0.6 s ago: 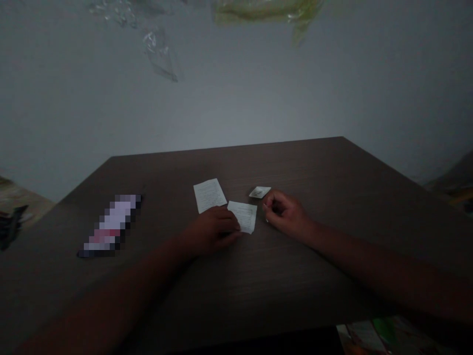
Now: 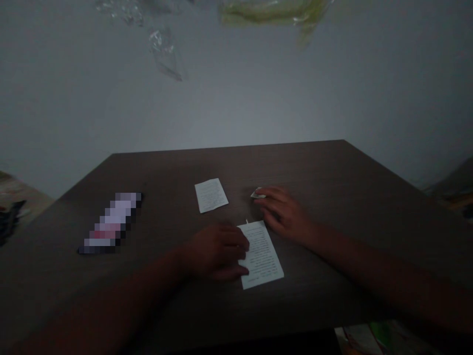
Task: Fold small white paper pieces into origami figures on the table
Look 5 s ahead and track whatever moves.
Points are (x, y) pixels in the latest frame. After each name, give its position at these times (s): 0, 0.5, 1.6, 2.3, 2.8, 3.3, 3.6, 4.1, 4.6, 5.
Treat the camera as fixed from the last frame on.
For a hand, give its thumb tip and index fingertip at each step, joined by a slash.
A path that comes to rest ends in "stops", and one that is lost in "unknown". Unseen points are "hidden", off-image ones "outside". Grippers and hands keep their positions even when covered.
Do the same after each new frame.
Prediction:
white printed paper sheet: (246, 227) (251, 238) (251, 238) (251, 238) (251, 238) (251, 238) (251, 238) (251, 238) (251, 238) (239, 222)
white printed paper sheet: (211, 195) (211, 195) (205, 216) (213, 218) (223, 210) (224, 209) (228, 204) (228, 206) (219, 197) (205, 191)
thin white paper strip: (247, 222) (231, 206) (222, 214) (203, 242) (154, 234) stops
right hand: (262, 211)/(249, 205) (256, 219)/(255, 200) (257, 220)/(255, 202) (258, 219)/(256, 202) (260, 216)/(255, 197) (260, 216)/(253, 200) (261, 216)/(254, 201) (263, 216)/(257, 201) (260, 215)/(253, 200) (262, 210)/(253, 195)

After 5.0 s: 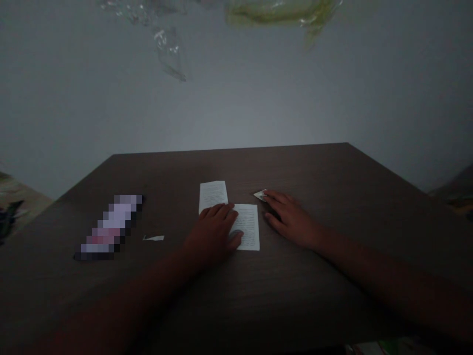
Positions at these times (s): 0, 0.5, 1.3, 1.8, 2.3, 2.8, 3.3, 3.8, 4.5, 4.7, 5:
white printed paper sheet: (244, 227) (241, 232) (249, 230) (251, 228) (254, 234) stops
left hand: (237, 232)/(238, 217) (247, 258)/(255, 238) (250, 251)/(254, 227) (234, 235)/(243, 228) (241, 249)/(250, 242) (237, 244)/(246, 245) (235, 231)/(239, 227) (237, 234)/(242, 232) (237, 240)/(239, 240) stops
right hand: (266, 214)/(256, 197) (263, 223)/(250, 206) (263, 239)/(252, 242) (264, 236)/(260, 239) (264, 230)/(251, 228) (258, 240)/(245, 236) (254, 248)/(243, 232) (257, 243)/(243, 235) (257, 247)/(241, 240) stops

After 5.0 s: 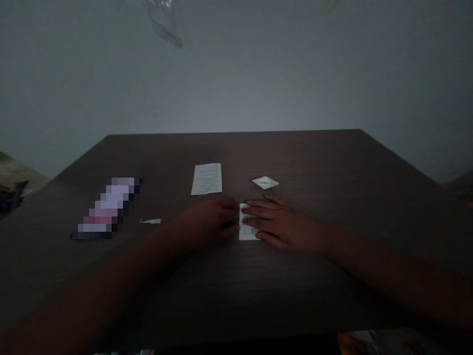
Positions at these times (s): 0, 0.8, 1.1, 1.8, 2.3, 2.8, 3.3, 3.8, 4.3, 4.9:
left hand: (236, 227)/(237, 229) (239, 216)/(245, 211) (243, 215)/(249, 212) (243, 213)/(249, 211) (242, 213)/(249, 211) (241, 215)/(247, 209) (239, 213)/(240, 213) (238, 210)/(243, 213) (243, 226)/(247, 215) (240, 227)/(244, 214)
right hand: (255, 235)/(240, 226) (254, 234)/(239, 222) (256, 234)/(238, 224) (255, 235)/(238, 225) (254, 236)/(239, 225) (254, 233)/(245, 234) (255, 233)/(241, 230) (256, 237)/(244, 235) (255, 236)/(243, 231) (256, 236)/(251, 231)

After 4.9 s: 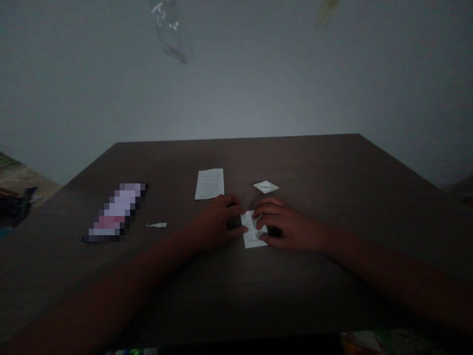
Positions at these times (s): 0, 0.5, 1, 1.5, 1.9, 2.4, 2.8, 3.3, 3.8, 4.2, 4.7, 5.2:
left hand: (242, 229)/(246, 216) (243, 232)/(246, 217) (244, 238)/(248, 217) (243, 238)/(247, 218) (241, 236)/(247, 216) (244, 236)/(246, 218) (247, 240)/(247, 218) (248, 239)/(247, 217) (245, 239)/(246, 218) (243, 240)/(246, 220) (246, 241)/(246, 219) (249, 243)/(243, 221)
right hand: (258, 237)/(253, 233) (259, 231)/(261, 231) (263, 225)/(263, 227) (260, 220)/(258, 218) (262, 228)/(256, 226) (263, 236)/(256, 232) (262, 233)/(257, 231) (266, 233)/(258, 224) (261, 217)/(259, 218) (259, 211)/(256, 214) (265, 238)/(255, 215) (263, 224)/(259, 211)

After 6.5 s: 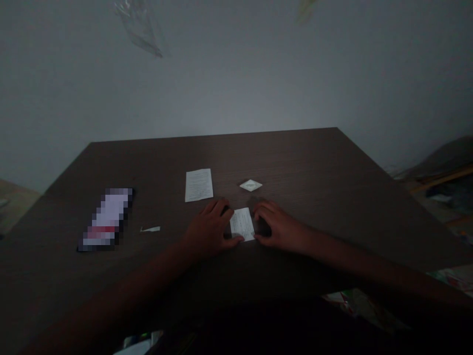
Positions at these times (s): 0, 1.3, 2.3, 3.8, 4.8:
left hand: (238, 237)/(233, 218) (238, 239)/(238, 215) (242, 242)/(253, 225) (243, 238)/(249, 233) (241, 237)/(244, 209)
right hand: (256, 237)/(254, 226) (250, 209)/(253, 205) (259, 239)/(256, 232) (253, 213)/(256, 212) (247, 214)/(247, 212)

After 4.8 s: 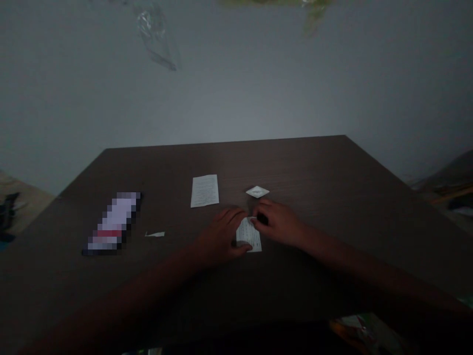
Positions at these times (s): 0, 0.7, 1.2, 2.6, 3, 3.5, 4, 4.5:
left hand: (247, 245)/(250, 216) (244, 241)/(252, 217) (244, 242)/(250, 211) (243, 243)/(251, 232) (242, 240)/(250, 232) (242, 240)/(249, 236) stops
right hand: (254, 221)/(253, 219) (253, 222)/(255, 217) (255, 223)/(254, 221) (255, 243)/(249, 232) (256, 240)/(254, 232) (256, 240)/(256, 237) (256, 231)/(253, 233) (253, 231)/(251, 232)

